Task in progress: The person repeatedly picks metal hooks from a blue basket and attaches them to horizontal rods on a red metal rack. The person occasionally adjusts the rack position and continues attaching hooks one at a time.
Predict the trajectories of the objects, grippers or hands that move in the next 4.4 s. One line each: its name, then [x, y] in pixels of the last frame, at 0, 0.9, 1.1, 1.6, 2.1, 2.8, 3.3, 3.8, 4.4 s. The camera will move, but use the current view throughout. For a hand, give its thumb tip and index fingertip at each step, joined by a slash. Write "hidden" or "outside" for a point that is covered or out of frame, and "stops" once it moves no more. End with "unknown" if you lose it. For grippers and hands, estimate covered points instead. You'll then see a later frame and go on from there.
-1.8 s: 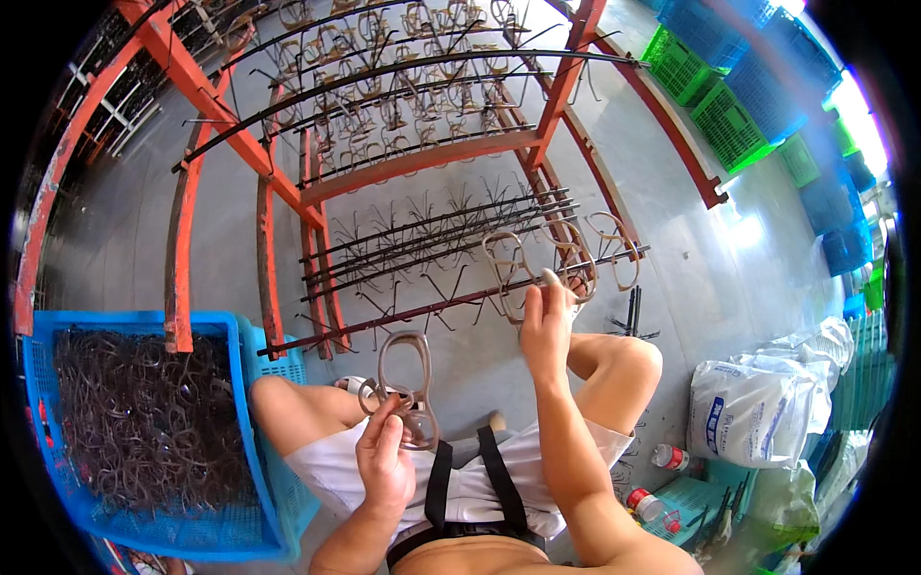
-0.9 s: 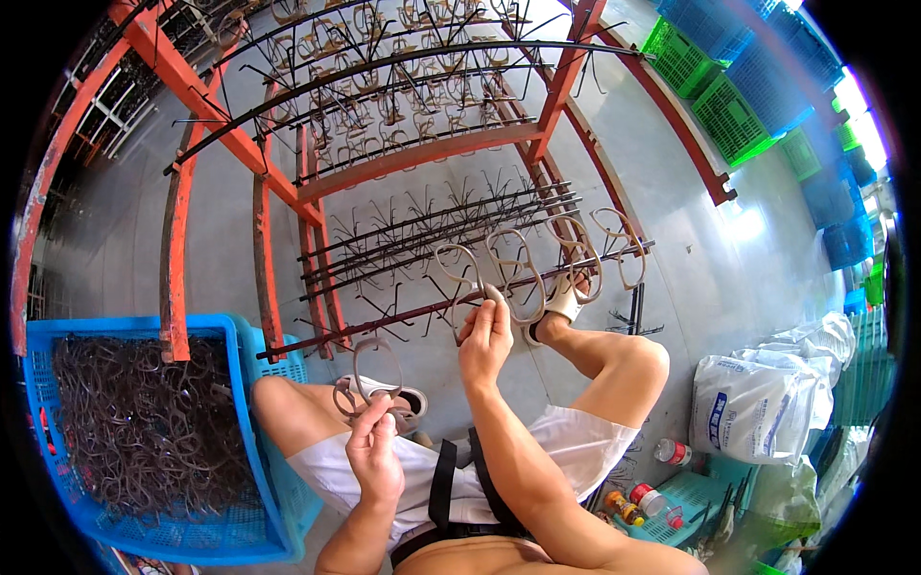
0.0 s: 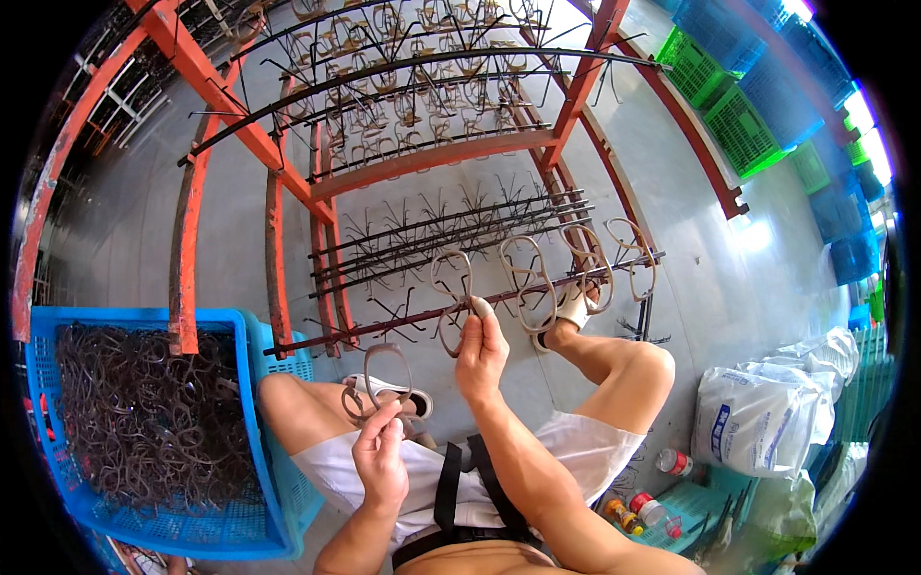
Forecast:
brown eyeglass frame: [386, 387] [392, 385] [394, 387] [401, 384] [393, 387] [408, 388] [409, 385] [390, 381] [412, 488]
brown eyeglass frame: [371, 407] [378, 407] [381, 409] [386, 407] [380, 410] [394, 409] [395, 410] [395, 416] [368, 424]
left hand: [395, 424]/[394, 406] [399, 423]/[392, 402] [402, 424]/[395, 404] [407, 420]/[401, 401] [398, 423]/[392, 404] [413, 423]/[406, 403] [413, 424]/[407, 403] [394, 421]/[375, 388] [376, 447]/[375, 440]
right hand: [472, 315]/[473, 297] [481, 304]/[481, 289] [487, 304]/[484, 287] [479, 308]/[478, 290] [496, 304]/[486, 295] [489, 311]/[483, 302] [478, 311]/[478, 297] [459, 368]/[480, 335] [408, 463]/[400, 449]

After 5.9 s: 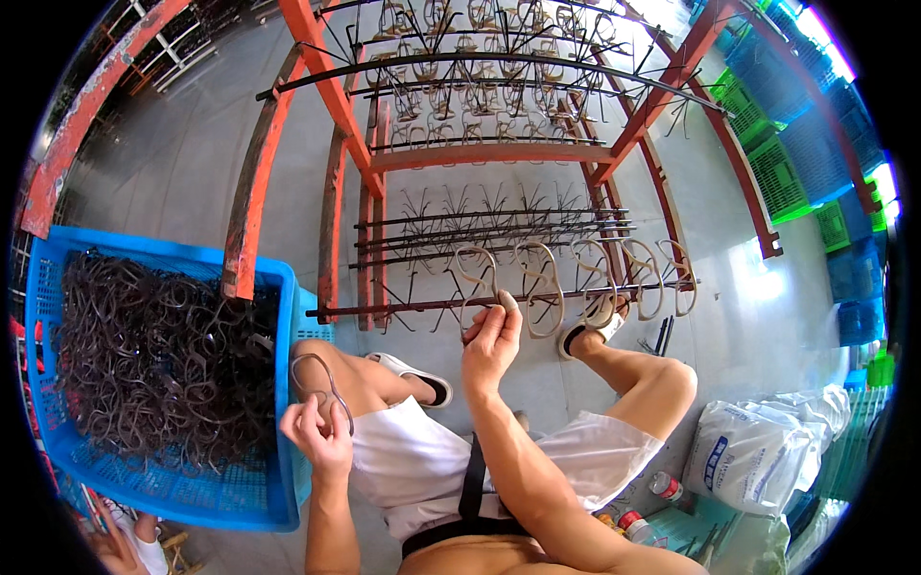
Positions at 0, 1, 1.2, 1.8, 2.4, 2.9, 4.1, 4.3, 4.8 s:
brown eyeglass frame: [476, 292] [457, 291] [466, 289] [480, 299] stops
brown eyeglass frame: [322, 394] [347, 389] [362, 385] [419, 296] [414, 296] [412, 296] [388, 303] [390, 304] [406, 307]
brown eyeglass frame: hidden hidden hidden hidden [264, 340] [247, 346] [252, 354] [250, 353] [280, 378]
left hand: [330, 406]/[307, 393] [334, 392]/[316, 373] [348, 385]/[331, 359] [301, 362]/[288, 344] [252, 334]/[256, 333] [236, 341]/[250, 355] [251, 353]/[262, 362] [249, 353]/[261, 364] [286, 398]/[286, 386]
right hand: [497, 306]/[495, 293] [471, 304]/[474, 288] [479, 302]/[477, 290] [433, 310]/[439, 293] [438, 302]/[435, 288] [437, 302]/[435, 290] [402, 315]/[409, 290] [404, 314]/[411, 290] [420, 320]/[422, 311]

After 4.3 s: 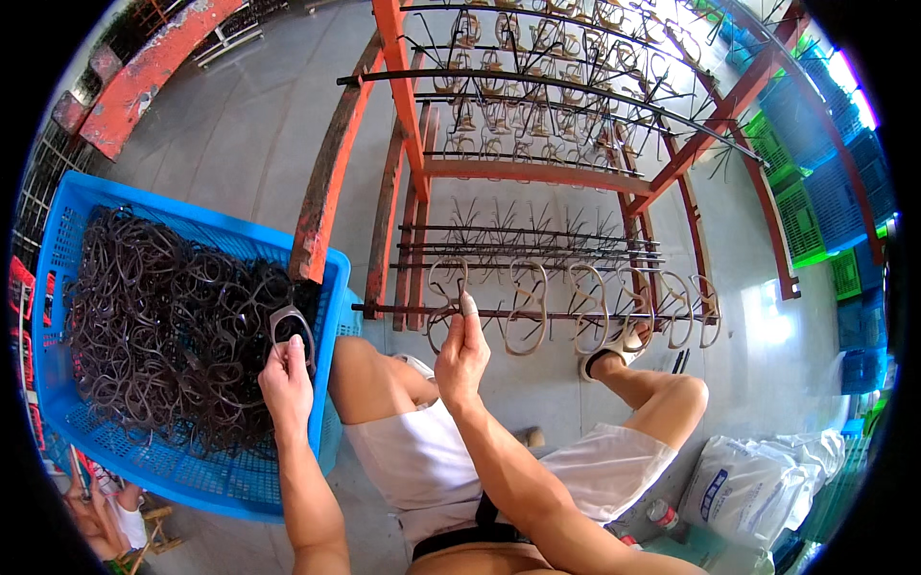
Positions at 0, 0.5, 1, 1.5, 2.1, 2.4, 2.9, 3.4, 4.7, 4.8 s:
brown eyeglass frame: [448, 306] [461, 311] [465, 314] stops
brown eyeglass frame: [292, 338] [330, 367] [453, 387] [725, 329] [688, 312] [683, 310] [682, 312] [692, 311] stops
brown eyeglass frame: hidden hidden hidden hidden hidden [216, 352] [561, 401] [595, 391] [630, 368] [668, 315]
brown eyeglass frame: hidden hidden hidden hidden hidden hidden [560, 434] [585, 424] [641, 416] [630, 410]
left hand: [293, 337]/[301, 350] [333, 388]/[334, 376] [443, 398]/[448, 386] [263, 374]/[264, 374] [231, 356]/[232, 356] [187, 339]/[187, 327] [542, 415]/[560, 387] [589, 411]/[595, 391] [608, 415]/[623, 394] [598, 419]/[606, 388]
right hand: [457, 318]/[467, 295] [471, 325]/[472, 317] [486, 404]/[467, 388] [733, 337]/[731, 332] [704, 319]/[700, 308] [697, 322]/[693, 309] [689, 322]/[690, 310] [706, 318]/[708, 307] [665, 357]/[657, 365] [692, 334]/[683, 335]

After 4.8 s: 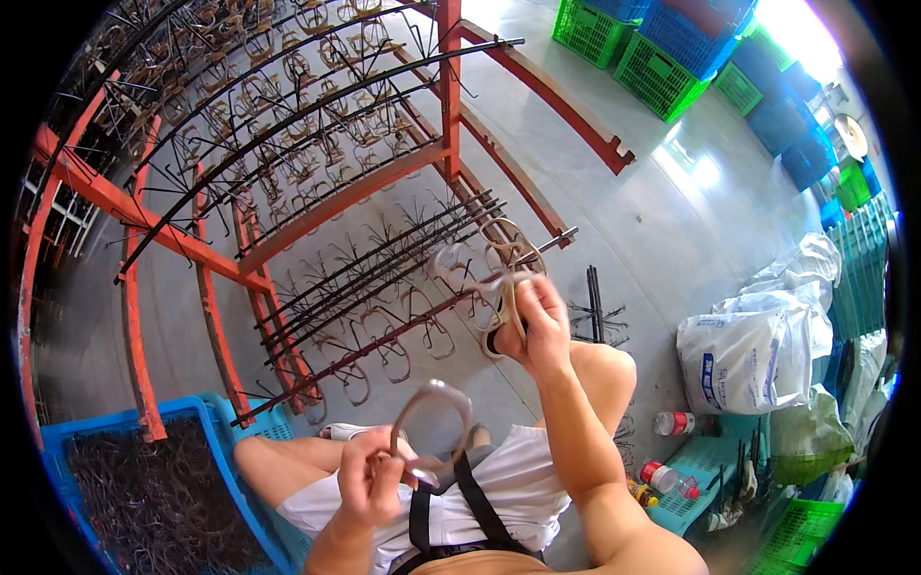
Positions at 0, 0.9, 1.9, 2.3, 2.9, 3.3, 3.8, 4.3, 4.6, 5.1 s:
brown eyeglass frame: [472, 287] [460, 277] [446, 292] [459, 283] [462, 291] stops
brown eyeglass frame: [433, 431] [400, 426] [405, 429] [402, 422] [448, 320] [414, 308] [413, 305] [397, 318] [409, 312] [415, 319]
brown eyeglass frame: hidden hidden hidden hidden hidden hidden [189, 464] [207, 486] [197, 498] [202, 470]
left hand: [394, 457]/[382, 426] [377, 437]/[367, 416] [383, 440]/[374, 419] [377, 436]/[375, 420] [249, 428]/[243, 420] [220, 467]/[213, 467] [191, 479]/[183, 473] [208, 499]/[201, 495] [176, 506]/[175, 508] [192, 506]/[193, 500]
right hand: [510, 292]/[502, 298] [490, 280]/[482, 280] [467, 294]/[465, 282] [485, 280]/[478, 273] [455, 312]/[449, 305] [441, 304]/[432, 303] [445, 307]/[436, 300] [415, 322]/[414, 311] [433, 308]/[428, 303] [420, 327]/[440, 301]

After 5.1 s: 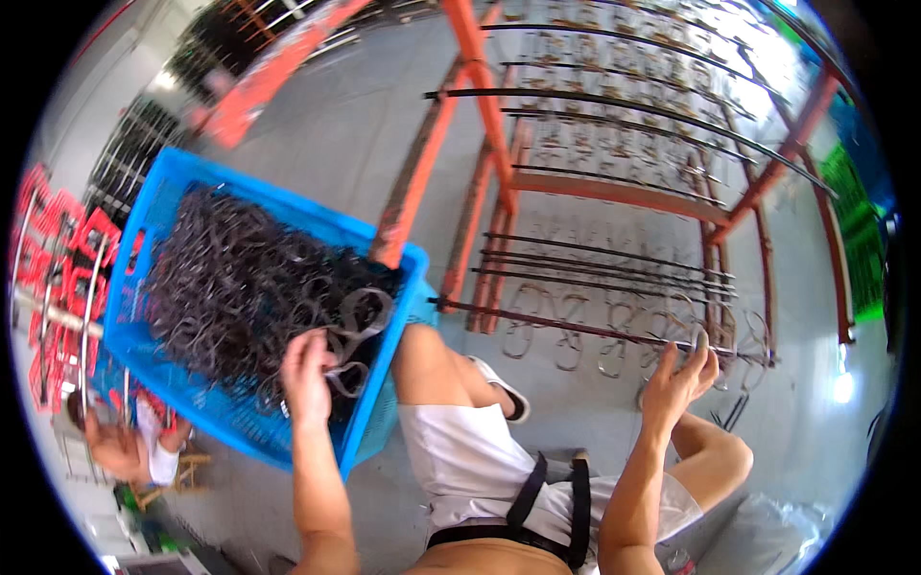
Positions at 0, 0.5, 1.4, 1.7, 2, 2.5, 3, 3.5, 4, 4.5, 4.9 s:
brown eyeglass frame: [360, 316] [515, 334] [619, 325] [609, 321] [602, 321] [610, 322] [616, 327] stops
brown eyeglass frame: [343, 368] [478, 373] [441, 378] [431, 371] [480, 354] [522, 347] [565, 317] stops
left hand: [318, 338]/[322, 334] [466, 371]/[467, 367] [405, 357]/[403, 348] [386, 368]/[392, 370] [419, 380]/[422, 378] [456, 379]/[462, 374] [484, 382]/[479, 364] [374, 307]/[371, 307] [377, 313]/[373, 311] stops
right hand: [677, 346]/[701, 338] [530, 379]/[516, 360] [631, 340]/[627, 330] [619, 338]/[617, 324] [609, 337]/[618, 321] [617, 340]/[623, 327] [570, 350]/[579, 331] [574, 341]/[565, 347] [574, 342]/[567, 342] [569, 343]/[571, 327] [569, 340]/[571, 327]

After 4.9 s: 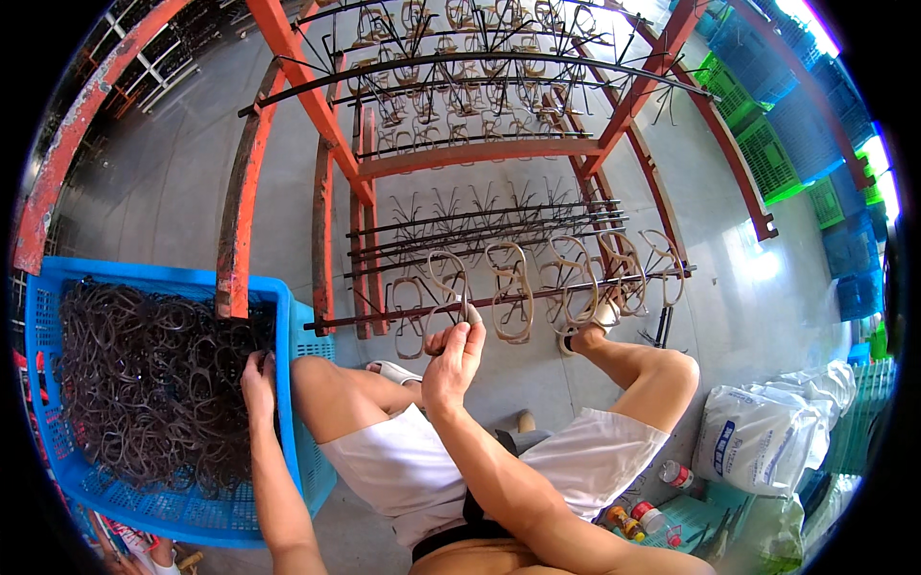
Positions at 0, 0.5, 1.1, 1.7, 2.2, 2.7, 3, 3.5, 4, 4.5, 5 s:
brown eyeglass frame: hidden hidden hidden hidden [223, 379] [376, 405] [411, 312] [395, 306] [378, 309] stops
left hand: [268, 353]/[265, 351] [268, 354]/[264, 351] [269, 353]/[263, 348] [271, 351]/[265, 348] [185, 409]/[190, 395] [296, 388]/[311, 384] [366, 319]/[374, 308] [376, 326]/[371, 310] [353, 323]/[361, 323] [357, 324]/[364, 327] [331, 331]/[328, 313]
right hand: [464, 322]/[463, 307] [461, 321]/[463, 303] [441, 321]/[442, 303] [450, 319]/[454, 297] [459, 375]/[472, 362] [385, 405]/[391, 414] [411, 334]/[421, 311] [395, 327]/[405, 307] [380, 337]/[386, 310] [388, 335]/[393, 308] [695, 306]/[702, 275]

